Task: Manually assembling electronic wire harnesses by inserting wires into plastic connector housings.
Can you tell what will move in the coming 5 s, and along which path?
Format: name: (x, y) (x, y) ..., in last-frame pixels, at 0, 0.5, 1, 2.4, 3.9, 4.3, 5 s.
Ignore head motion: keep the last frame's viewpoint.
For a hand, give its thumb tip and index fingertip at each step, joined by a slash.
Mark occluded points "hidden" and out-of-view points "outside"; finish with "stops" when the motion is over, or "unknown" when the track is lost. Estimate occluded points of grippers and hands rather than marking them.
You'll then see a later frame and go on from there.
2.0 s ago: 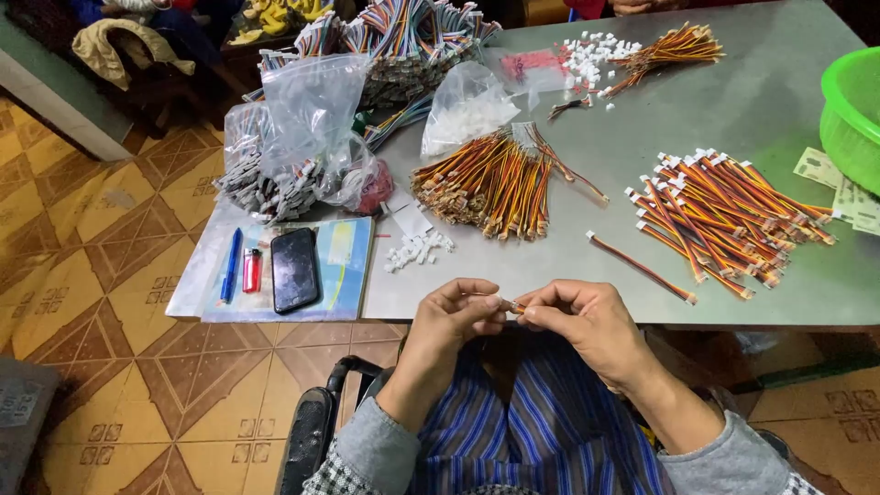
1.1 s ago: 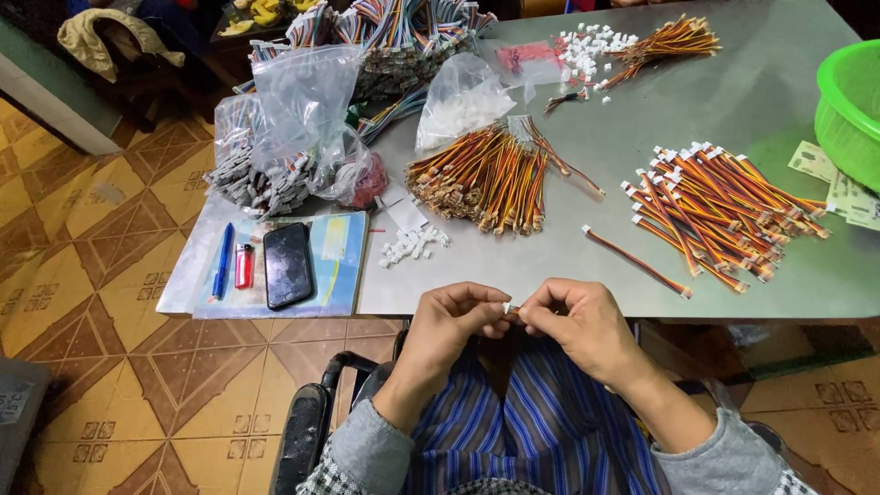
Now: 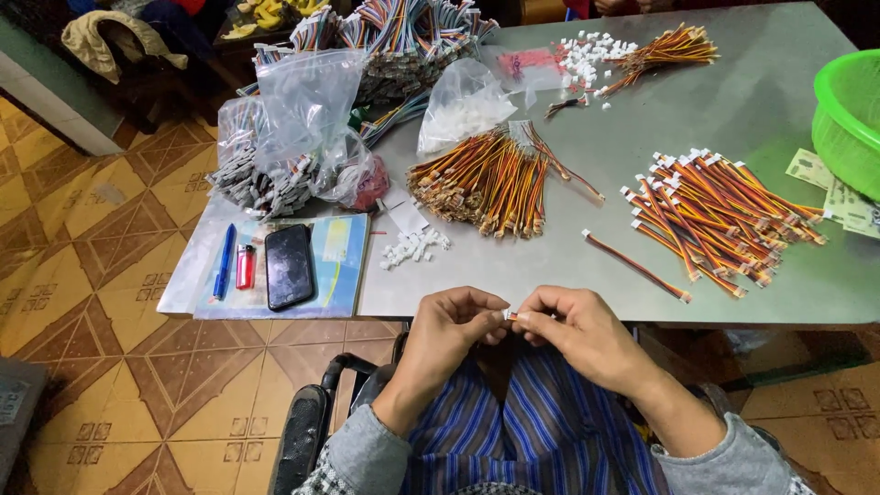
orange, red and black wire harness: (520, 320) (515, 319) (513, 318) (515, 316) (635, 230) (661, 246) (661, 246)
orange, red and black wire harness: hidden hidden hidden hidden (509, 193) (539, 228) (528, 282)
small white connector housing: (507, 315) (503, 312) (501, 311) (505, 315) (622, 208) stops
left hand: (502, 318)/(507, 308) (500, 315)/(504, 306) (499, 313)/(504, 305) (500, 300)/(505, 312) (509, 221)/(501, 224) (512, 270)/(495, 258) (517, 334)/(498, 312)
right hand: (522, 321)/(515, 330) (518, 316)/(510, 318) (516, 318)/(508, 320) (509, 313)/(510, 321) (601, 242)/(605, 232) (531, 262)/(528, 254) (518, 290)/(521, 288)

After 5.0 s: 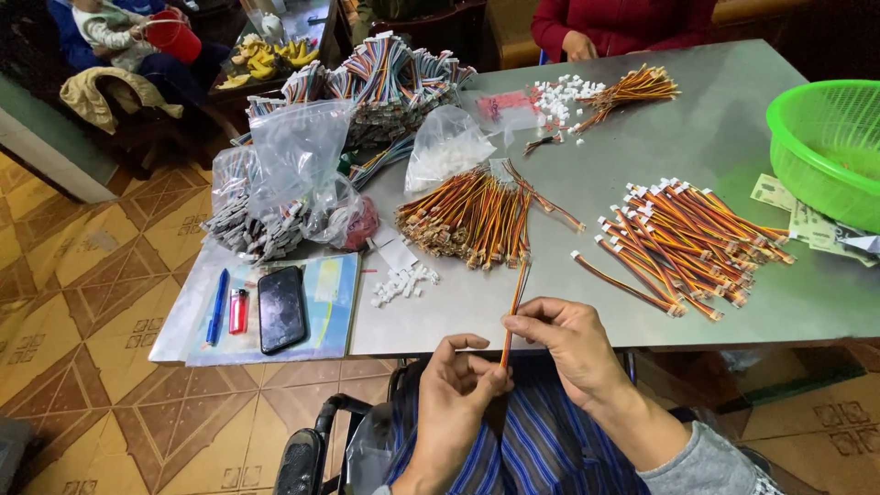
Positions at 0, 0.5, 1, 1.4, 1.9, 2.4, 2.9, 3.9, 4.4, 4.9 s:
orange, red and black wire harness: (514, 313) (504, 360) (485, 400) (496, 418) (522, 369) (538, 364) (532, 364) (539, 369) (495, 339) (492, 338)
left hand: (506, 365)/(487, 345) (495, 375)/(487, 354) (487, 338)/(486, 348) (487, 345)/(481, 352) (459, 319)/(442, 307) (421, 296)/(417, 291) (476, 320)/(482, 315) (489, 334)/(492, 323) (483, 335)/(489, 324) (491, 328)/(497, 321)
right hand: (506, 322)/(508, 319) (503, 325)/(506, 326) (489, 355)/(497, 369) (487, 366)/(498, 379) (495, 335)/(494, 338) (502, 329)/(500, 332) (496, 334)/(494, 332) (503, 337)/(504, 344) (500, 337)/(495, 341) (504, 334)/(495, 338)

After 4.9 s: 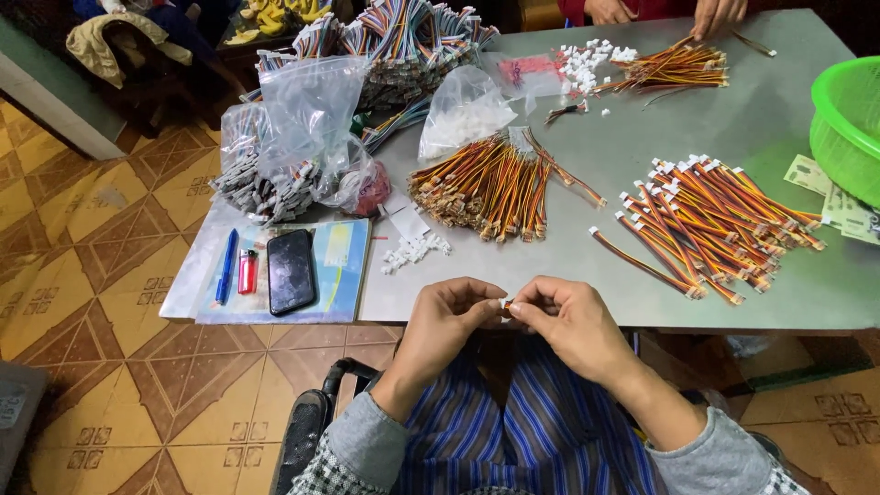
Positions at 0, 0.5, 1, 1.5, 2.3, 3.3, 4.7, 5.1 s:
orange, red and black wire harness: (517, 312) (516, 317) (517, 317) (577, 317) (647, 281) stops
orange, red and black wire harness: (568, 176) (568, 176) (568, 176) (568, 176) (562, 176) (524, 256) (507, 364) (520, 379)
small white connector housing: (502, 302) (502, 310) (504, 309) (519, 285) (597, 250) stops
left hand: (505, 303)/(511, 296) (502, 295)/(511, 306) (498, 292)/(507, 305) (512, 271)/(518, 286) (518, 286)/(506, 278) (528, 299)/(527, 300) (501, 311)/(500, 320) (509, 310)/(504, 320)
right hand: (517, 310)/(508, 313) (510, 306)/(501, 313) (511, 305)/(506, 310) (525, 293)/(523, 297) (585, 202)/(586, 186) (503, 288)/(509, 291) (499, 328)/(503, 339) (501, 334)/(514, 346)

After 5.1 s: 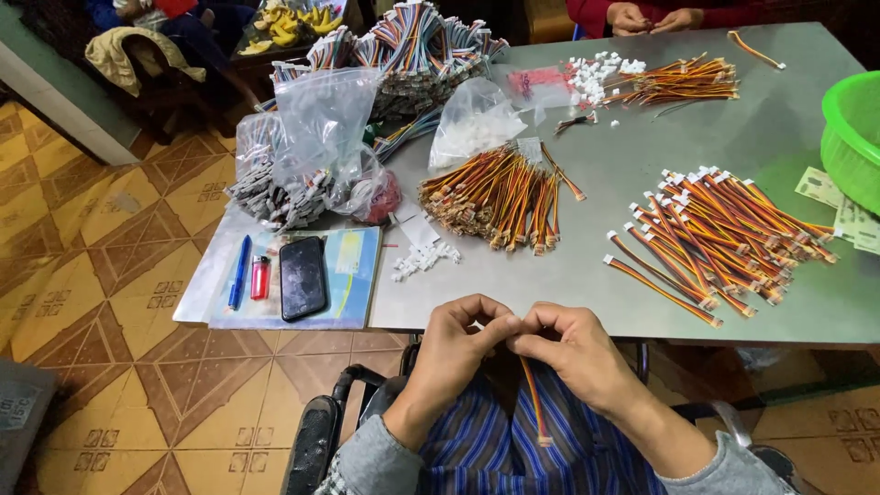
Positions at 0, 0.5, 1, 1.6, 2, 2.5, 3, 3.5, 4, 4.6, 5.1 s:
orange, red and black wire harness: (531, 385) (553, 355) (568, 326) (528, 311) (527, 312) (531, 316) (528, 315) (527, 318) (528, 313) (524, 323) (525, 326)
small white connector housing: hidden hidden hidden (507, 301) (510, 304) (514, 309) (514, 309) (515, 309) (515, 303) (515, 318) (512, 320)
left hand: (520, 316)/(515, 326) (512, 304)/(507, 316) (460, 258)/(449, 261) (503, 298)/(507, 295) (507, 301)/(513, 296) (513, 312)/(515, 301) (510, 313)/(514, 303) (507, 312)/(513, 302) (513, 302)/(520, 301) (508, 306)/(518, 315) (504, 301)/(510, 316)
right hand: (511, 340)/(524, 352) (515, 317)/(512, 319) (531, 300)/(532, 303) (518, 312)/(517, 313) (523, 315)/(521, 317) (532, 316)/(526, 321) (535, 311)/(522, 317) (525, 312)/(516, 316) (529, 310)/(518, 313) (523, 314)/(516, 319) (516, 317)/(518, 331)

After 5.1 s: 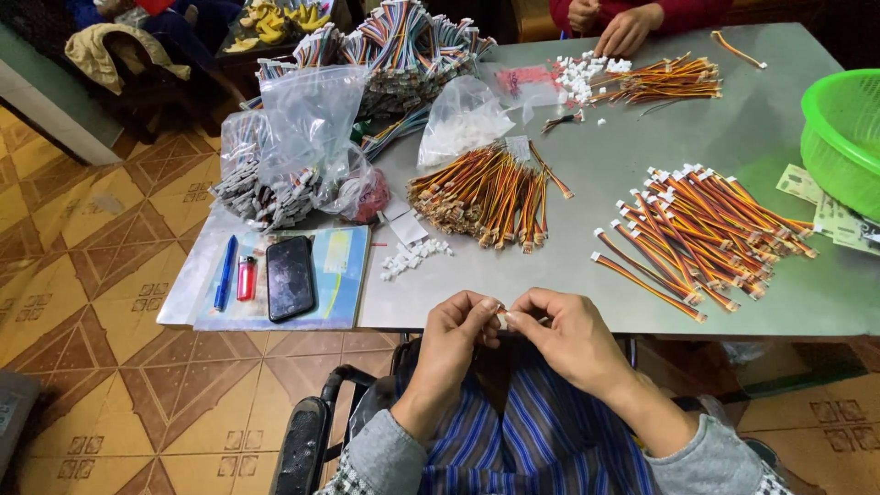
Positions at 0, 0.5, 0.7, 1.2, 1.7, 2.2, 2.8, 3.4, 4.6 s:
orange, red and black wire harness: (514, 323) (542, 305) (603, 264) (638, 244) (616, 250) (601, 263) (642, 267) stops
orange, red and black wire harness: hidden hidden hidden (512, 196) (503, 210) (505, 249) (519, 266) (526, 312) (537, 345)
small white connector housing: (502, 318) (527, 299) (572, 250) (605, 225) (583, 234) (565, 249) (583, 231) stops
left hand: (494, 299)/(500, 314) (522, 283)/(526, 300) (549, 254)/(527, 246) (520, 224)/(503, 226) (499, 235)/(489, 224) (500, 292)/(502, 291) (517, 305)/(495, 293) (524, 361)/(504, 341) (500, 297)/(498, 308)
right hand: (506, 315)/(508, 328) (530, 296)/(527, 303) (581, 260)/(578, 264) (617, 241)/(614, 238) (595, 249)/(593, 248) (574, 259)/(576, 263) (508, 305)/(507, 301) (525, 295)/(527, 292) (505, 313)/(503, 313)

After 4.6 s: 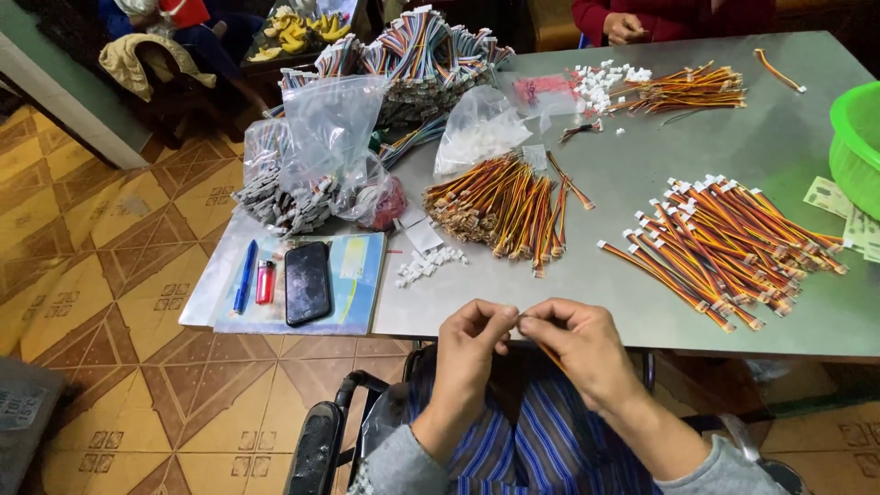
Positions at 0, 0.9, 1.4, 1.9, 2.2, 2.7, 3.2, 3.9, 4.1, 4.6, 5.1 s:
orange, red and black wire harness: (553, 357) (550, 320) (529, 323) (527, 324) (527, 324) (530, 331) (527, 331) (523, 326) (524, 326) (541, 339) (526, 327)
left hand: (515, 308)/(513, 319) (492, 292)/(488, 282) (507, 308)/(514, 307) (509, 310)/(516, 309) (510, 312)/(516, 310) (510, 326)/(516, 314) (508, 323)/(513, 314) (508, 310)/(515, 314) (515, 314)/(519, 324) (509, 310)/(518, 323) (510, 308)/(516, 322)

